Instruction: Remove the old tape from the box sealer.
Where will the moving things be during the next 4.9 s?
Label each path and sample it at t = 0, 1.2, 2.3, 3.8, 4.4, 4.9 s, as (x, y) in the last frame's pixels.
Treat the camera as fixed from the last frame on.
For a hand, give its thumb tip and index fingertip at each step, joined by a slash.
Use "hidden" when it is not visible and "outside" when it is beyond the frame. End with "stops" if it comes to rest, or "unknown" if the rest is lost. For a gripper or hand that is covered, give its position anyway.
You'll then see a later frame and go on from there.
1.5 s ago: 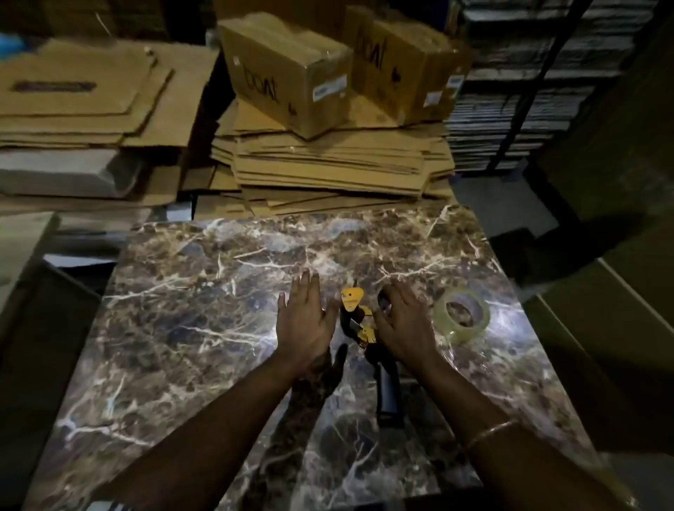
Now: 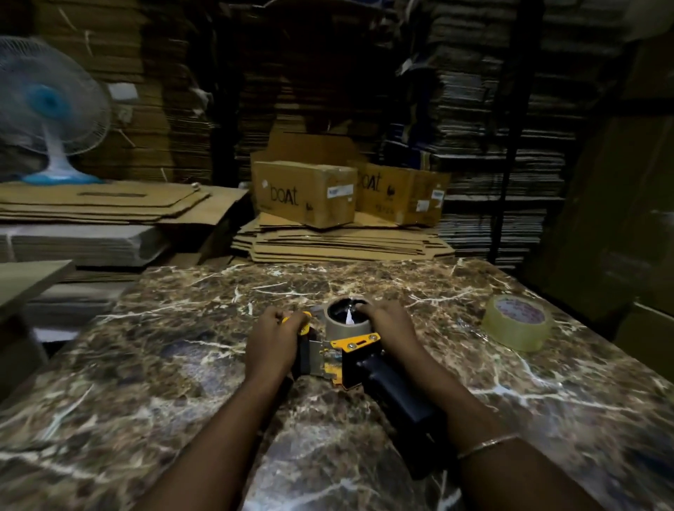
yellow and black tape dispenser: (356, 358) (355, 360) (352, 353) (353, 368) (347, 365) (378, 365)
nearly empty whitish tape roll: (348, 319) (352, 309) (348, 303) (345, 319) (354, 316) (404, 302)
left hand: (306, 312)/(296, 328) (334, 295)/(331, 309) (336, 299)/(325, 313) (345, 308)/(317, 302) (345, 290)/(335, 296) (387, 316)/(335, 310)
right hand: (357, 306)/(358, 320) (360, 285)/(359, 280) (345, 295)/(359, 299) (342, 308)/(357, 317) (359, 294)/(360, 305) (407, 288)/(410, 290)

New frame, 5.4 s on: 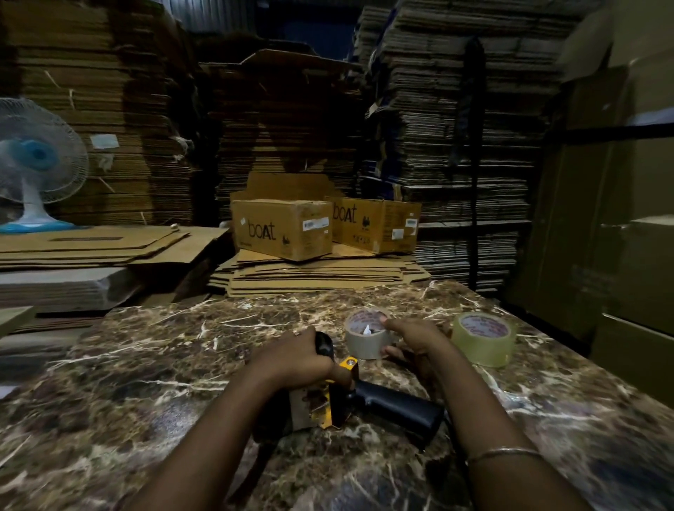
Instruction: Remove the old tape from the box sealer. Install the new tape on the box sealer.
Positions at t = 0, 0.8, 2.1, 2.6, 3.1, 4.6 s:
yellow and black tape dispenser: (337, 392) (313, 400) (307, 405) (301, 400) (306, 404) (306, 404)
nearly empty whitish tape roll: (369, 334) (372, 330) (332, 341) stops
full yellowish tape roll: (483, 338) (483, 338) (477, 334) (407, 296) (358, 308) (344, 325)
left hand: (356, 385)/(322, 341) (306, 397)/(323, 320) (350, 335)/(342, 315) (340, 322)/(338, 309) (312, 293)/(317, 290) (302, 302)/(308, 304)
right hand: (380, 324)/(384, 330) (375, 323)/(382, 335) (460, 340)/(474, 334) (411, 321)/(416, 308) (369, 343)/(379, 331) (362, 367)/(367, 344)

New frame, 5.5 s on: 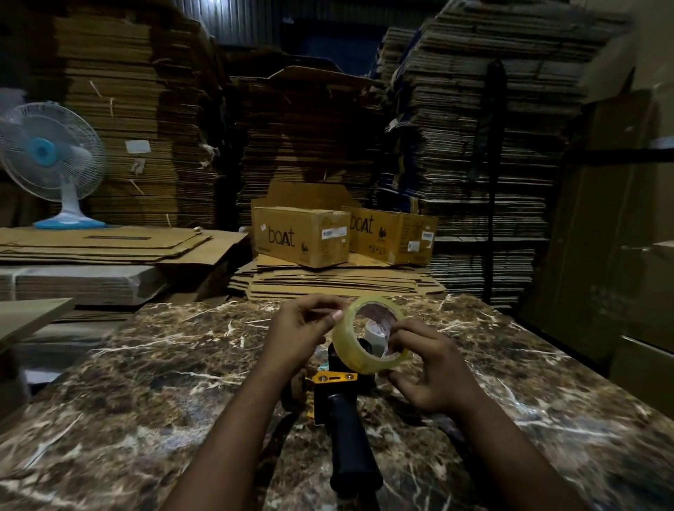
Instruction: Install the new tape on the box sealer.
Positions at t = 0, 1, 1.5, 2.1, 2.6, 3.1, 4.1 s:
full yellowish tape roll: (372, 334) (367, 336) (364, 339) (367, 339) (367, 344) (374, 338) (390, 334)
left hand: (338, 311)/(345, 298) (335, 313)/(342, 305) (337, 312)/(341, 315) (327, 304)/(335, 310) (338, 316)/(341, 313) (331, 305)/(335, 309) (346, 321)/(328, 303)
right hand: (391, 375)/(391, 352) (391, 377)/(388, 352) (390, 373)/(386, 350) (384, 373)/(389, 352) (382, 374)/(389, 356) (392, 361)/(392, 343) (410, 342)/(404, 324)

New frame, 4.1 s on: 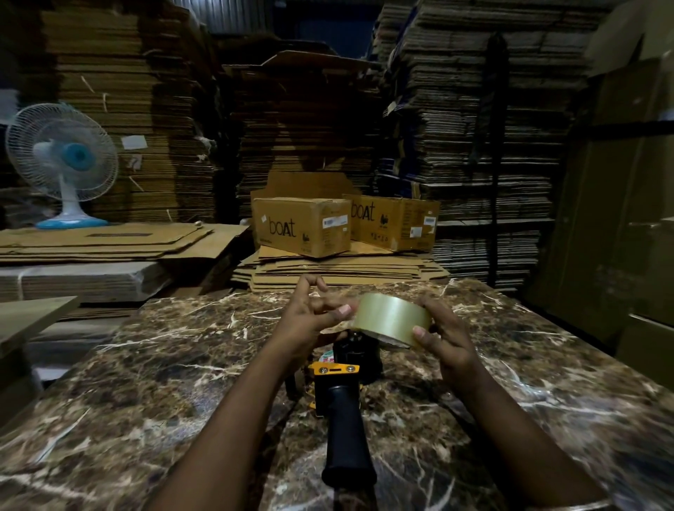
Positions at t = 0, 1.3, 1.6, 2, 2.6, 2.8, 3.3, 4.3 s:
full yellowish tape roll: (391, 320) (395, 321) (394, 321) (411, 321) (403, 328) (398, 331) (395, 332) (389, 334)
left hand: (346, 309)/(327, 292) (346, 312)/(351, 319) (344, 306)/(346, 316) (342, 310)/(327, 321) (375, 311)/(368, 307) (361, 318)/(361, 313) (361, 317)/(353, 313) (328, 305)/(313, 300)
right hand: (411, 328)/(405, 310) (417, 326)/(410, 304) (416, 315)/(405, 305) (438, 307)/(426, 294) (424, 334)/(416, 307) (415, 320)/(412, 311) (410, 326)/(413, 330) (388, 333)/(398, 307)

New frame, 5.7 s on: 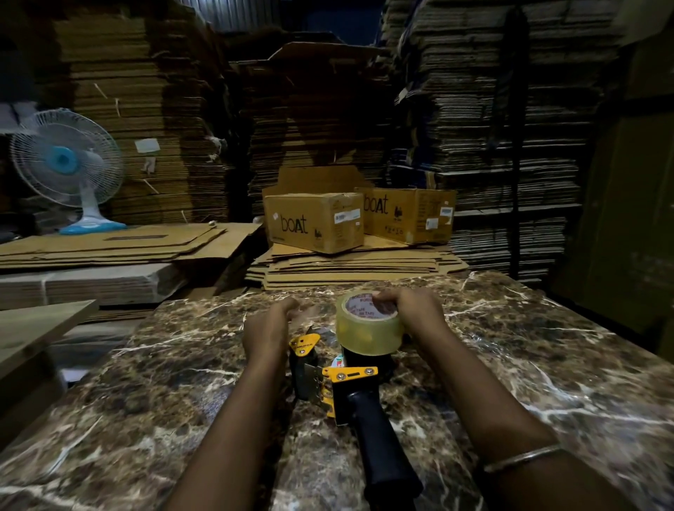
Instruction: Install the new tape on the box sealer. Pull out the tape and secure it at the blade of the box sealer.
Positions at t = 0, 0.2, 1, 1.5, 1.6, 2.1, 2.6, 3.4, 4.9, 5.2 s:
full yellowish tape roll: (369, 322) (367, 323) (365, 332) (363, 332) (362, 331) (360, 338) (365, 348) (366, 351) (377, 354) (379, 352)
left hand: (297, 300)/(300, 308) (300, 310)/(293, 314) (371, 322)/(343, 297) (369, 331)/(344, 295) (367, 327)/(344, 294) (361, 332)/(343, 308) (371, 346)/(353, 325) (282, 292)/(307, 292) (320, 313)/(328, 317) (323, 333)/(332, 319)
right hand: (375, 294)/(378, 303) (372, 293)/(380, 303) (372, 298)/(367, 306) (369, 311)/(364, 301) (371, 311)/(363, 299) (367, 318)/(355, 304) (380, 331)/(364, 324) (374, 314)/(375, 306) (351, 328)/(371, 297) (356, 351)/(372, 301)

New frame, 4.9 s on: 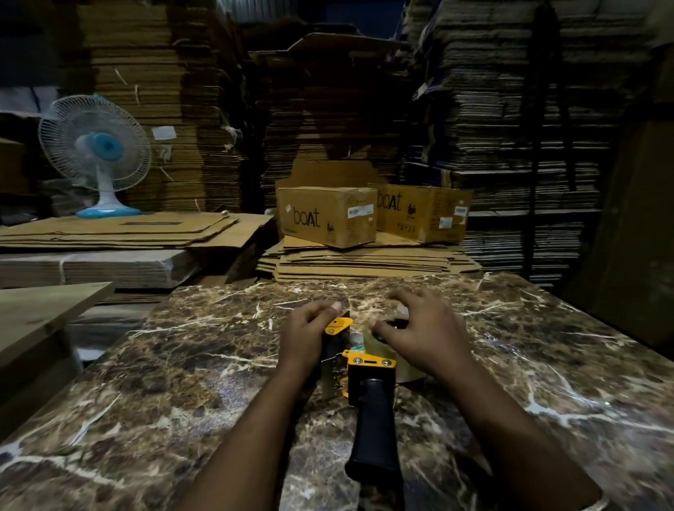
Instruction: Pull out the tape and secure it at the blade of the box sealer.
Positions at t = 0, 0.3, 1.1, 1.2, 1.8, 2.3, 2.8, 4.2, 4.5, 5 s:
yellow and black tape dispenser: (369, 381) (368, 380) (371, 380) (371, 381) (371, 382) (372, 383) (371, 382) (346, 379) stops
full yellowish tape roll: (393, 349) (395, 347) (395, 343) (395, 343) (391, 341) (388, 341) (382, 341) (364, 335) (364, 335) hidden
left hand: (337, 304)/(345, 309) (339, 325)/(349, 311) (354, 347)/(363, 336) (351, 346)/(362, 341) (362, 368)/(362, 359) (357, 366)/(360, 356) (336, 369)/(348, 365) (297, 375)/(293, 380) (282, 371)/(270, 386) (262, 363)/(266, 350)
right hand: (368, 321)/(388, 292) (372, 344)/(389, 296) (384, 346)/(383, 299) (385, 346)/(381, 301) (353, 380)/(360, 305) (356, 377)/(362, 312) (347, 381)/(345, 329) (310, 354)/(362, 362) (311, 352)/(359, 361) (313, 351)/(340, 333)

